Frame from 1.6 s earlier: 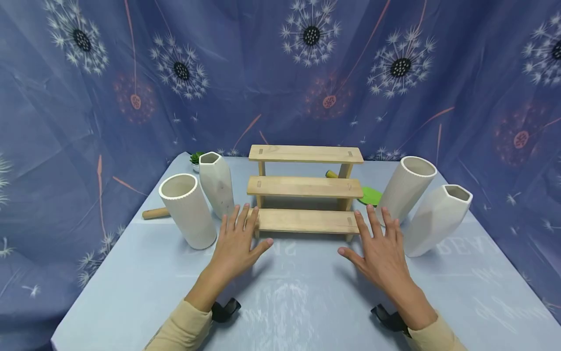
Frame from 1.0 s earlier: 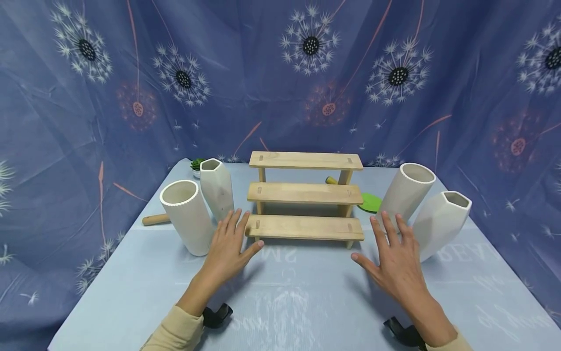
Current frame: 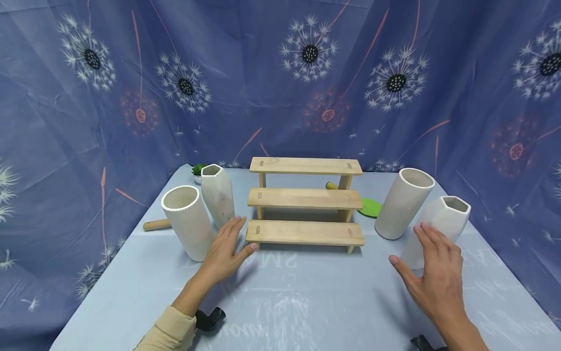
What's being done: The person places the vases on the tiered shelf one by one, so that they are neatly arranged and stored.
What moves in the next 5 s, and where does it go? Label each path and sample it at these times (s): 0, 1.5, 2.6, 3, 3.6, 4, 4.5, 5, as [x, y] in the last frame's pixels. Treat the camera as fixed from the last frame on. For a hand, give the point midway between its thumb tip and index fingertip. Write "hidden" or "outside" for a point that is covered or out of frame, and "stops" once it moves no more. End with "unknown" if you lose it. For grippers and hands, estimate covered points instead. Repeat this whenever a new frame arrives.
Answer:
right hand: [408, 245] [456, 245] [447, 245] [444, 244] [442, 241] [439, 241] stops

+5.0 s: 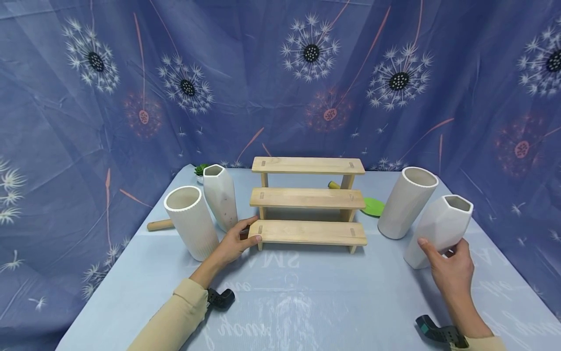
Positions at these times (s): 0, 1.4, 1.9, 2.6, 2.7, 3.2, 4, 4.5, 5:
white faceted vase: [438, 231] [415, 216] [404, 210] [389, 203] [386, 203] [377, 201] [363, 199] [355, 199] [348, 199]
right hand: [440, 240] [412, 222] [401, 214] [384, 209] [383, 209] [373, 207] [360, 205] [353, 205] [346, 204]

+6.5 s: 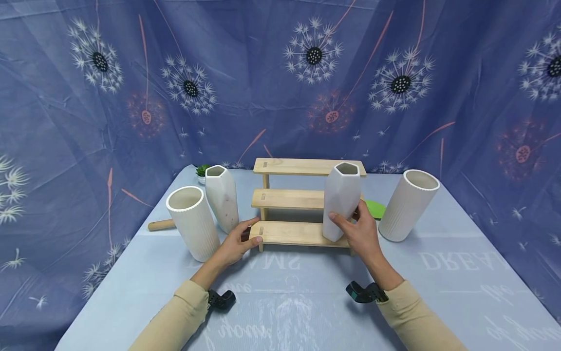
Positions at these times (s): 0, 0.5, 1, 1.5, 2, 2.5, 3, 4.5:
right hand: [340, 206] [341, 205] [344, 206] [350, 207] [358, 214] [362, 223] [362, 229] [358, 233]

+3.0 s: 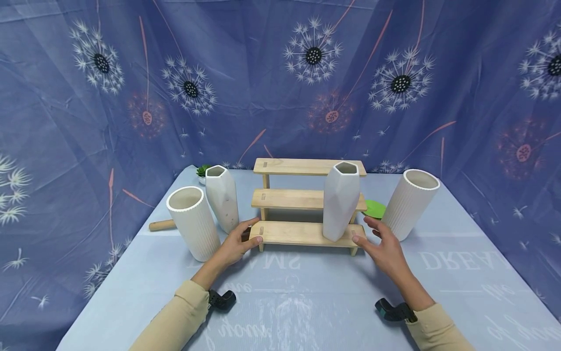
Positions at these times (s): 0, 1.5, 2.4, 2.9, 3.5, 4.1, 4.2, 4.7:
left hand: [258, 231] [260, 231] [259, 230] [258, 229] [249, 234] [241, 242] [239, 243] [229, 248]

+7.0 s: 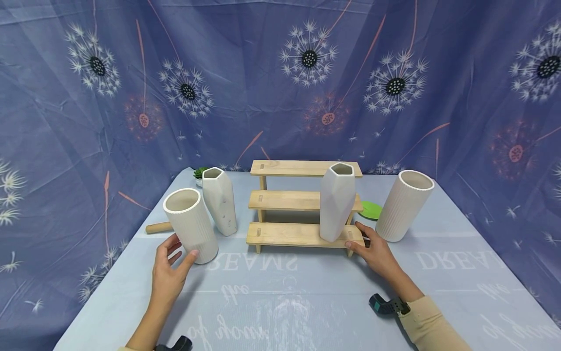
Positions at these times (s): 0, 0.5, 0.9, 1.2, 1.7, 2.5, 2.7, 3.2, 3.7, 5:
white cylindrical vase: [191, 225] [191, 225] [191, 225] [191, 226] [191, 225] [191, 226] [192, 226] [202, 223] [216, 219] [257, 204]
left hand: [183, 245] [187, 240] [191, 237] [193, 236] [194, 236] [194, 237] [197, 237] [208, 235] [222, 231] [260, 215]

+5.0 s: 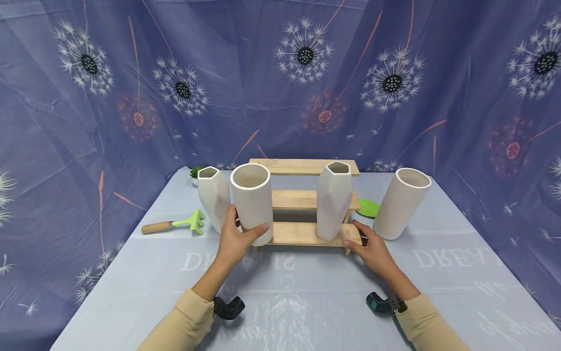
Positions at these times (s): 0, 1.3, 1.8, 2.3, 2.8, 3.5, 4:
white cylindrical vase: [253, 204] [267, 201] [271, 202] [276, 202] stops
left hand: [256, 215] [268, 210] [272, 211] [277, 211] unknown

